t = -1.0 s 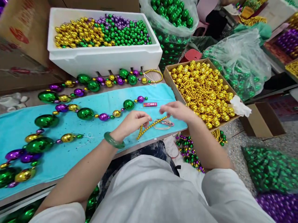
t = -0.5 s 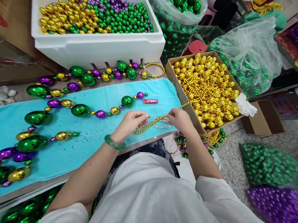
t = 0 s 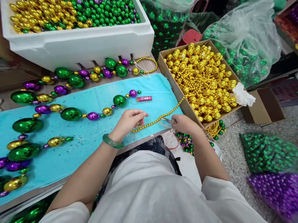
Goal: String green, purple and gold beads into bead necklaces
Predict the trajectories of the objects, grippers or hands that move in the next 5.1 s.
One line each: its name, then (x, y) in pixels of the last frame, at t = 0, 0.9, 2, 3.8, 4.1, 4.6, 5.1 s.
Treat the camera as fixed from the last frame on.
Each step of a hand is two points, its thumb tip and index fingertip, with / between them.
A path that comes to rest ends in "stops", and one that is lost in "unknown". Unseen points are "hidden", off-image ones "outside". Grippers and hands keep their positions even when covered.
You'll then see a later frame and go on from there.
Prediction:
strand of small gold beads: (158, 120) (169, 112) (157, 121) (155, 119) (148, 123) (155, 120) (151, 122)
small scissors: (168, 122) (158, 123) (190, 131) (165, 108) stops
left hand: (149, 113)/(148, 117) (155, 118)/(154, 123) (137, 111)/(137, 113) (134, 109)/(136, 112) (139, 112)/(140, 117) (139, 116)/(139, 117) (137, 106)/(138, 107)
right hand: (174, 124)/(172, 124) (159, 117)/(156, 121) (189, 132)/(184, 125) (140, 131)/(133, 124) (137, 110)/(138, 111) (153, 107)/(154, 109) (141, 107)/(143, 109)

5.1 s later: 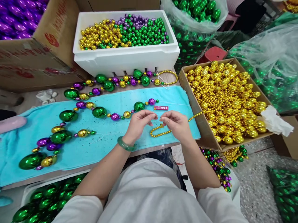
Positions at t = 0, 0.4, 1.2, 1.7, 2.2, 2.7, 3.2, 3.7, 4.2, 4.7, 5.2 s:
strand of small gold beads: (167, 133) (165, 134) (163, 136) (170, 134) (159, 137) (170, 134) (153, 135) (157, 134) (154, 135) (168, 134) (166, 134)
left hand: (155, 115)/(156, 116) (156, 117)/(157, 117) (150, 122)/(151, 122) (138, 116)/(139, 116) (142, 129)/(142, 129) (140, 120)/(140, 119) (148, 129)/(146, 129) (146, 124)/(144, 124) (143, 124)/(142, 126) (140, 119)/(141, 121) (141, 119)/(141, 120)
right hand: (161, 118)/(162, 119) (155, 113)/(156, 115) (152, 111)/(154, 113) (147, 120)/(145, 123) (155, 115)/(154, 119) (146, 122)/(144, 125) (147, 123)/(147, 125) (145, 120)/(144, 122) (141, 122)/(144, 122) (142, 120)/(144, 121) (143, 121)/(142, 120)

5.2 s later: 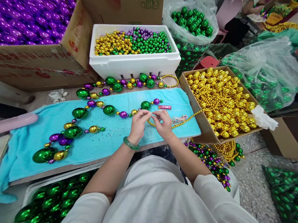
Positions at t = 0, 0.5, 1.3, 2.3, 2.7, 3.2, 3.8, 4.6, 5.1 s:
strand of small gold beads: (173, 127) (174, 126) (164, 129) (163, 127) (148, 128) (155, 128) (167, 128) (160, 126) (150, 131)
left hand: (151, 114)/(150, 115) (153, 115)/(152, 115) (150, 120)/(148, 120) (129, 123)/(128, 123) (170, 125)/(170, 126) (176, 128)/(174, 126) (177, 122)/(173, 127) (166, 117)/(166, 122) (159, 120)/(160, 123)
right hand: (153, 116)/(151, 115) (154, 115)/(153, 117) (161, 112)/(162, 114) (176, 125)/(174, 124) (177, 125)/(175, 125) (177, 127)/(176, 125) (179, 121)/(177, 122) (169, 115)/(170, 116) (172, 115)/(170, 109)

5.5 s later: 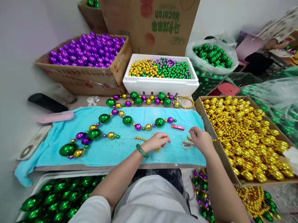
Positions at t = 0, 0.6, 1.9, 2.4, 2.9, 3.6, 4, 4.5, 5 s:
strand of small gold beads: (159, 149) (187, 136) (169, 141) (168, 141) (170, 141) stops
left hand: (169, 139)/(169, 143) (169, 139)/(170, 143) (129, 143)/(131, 141) (132, 143)/(133, 141) (137, 144)/(138, 141) (139, 143)/(140, 142) (144, 144)/(144, 140) stops
right hand: (190, 131)/(189, 131) (170, 141)/(168, 138) (180, 141)/(181, 142) stops

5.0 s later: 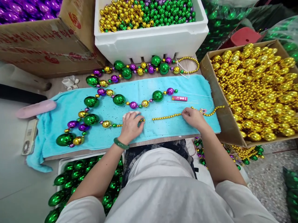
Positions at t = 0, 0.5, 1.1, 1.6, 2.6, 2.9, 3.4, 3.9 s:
left hand: (144, 122)/(145, 119) (148, 120)/(149, 119) (152, 119)/(152, 118) (158, 118)/(158, 117) (160, 117)/(161, 115) (168, 117)/(167, 115) (164, 114)/(165, 116) (163, 115)/(164, 117)

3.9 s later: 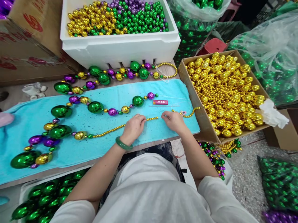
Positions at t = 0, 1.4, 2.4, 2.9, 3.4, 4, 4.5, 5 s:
strand of small gold beads: (151, 119) (148, 119) (150, 119) (118, 128) (134, 120) (116, 128) (129, 123) (119, 128)
left hand: (144, 120)/(146, 122) (160, 118)/(166, 115) (156, 110)/(157, 110) (171, 109)/(171, 108) (131, 94)/(129, 95) (144, 105)/(146, 101) (161, 107)/(165, 105) (172, 110)/(170, 113)
right hand: (163, 117)/(162, 117) (162, 115)/(160, 114) (184, 107)/(185, 108) (173, 107)/(171, 108) (179, 107)/(178, 108) (172, 110)/(169, 106) (175, 111)/(172, 112) (188, 105)/(185, 103)

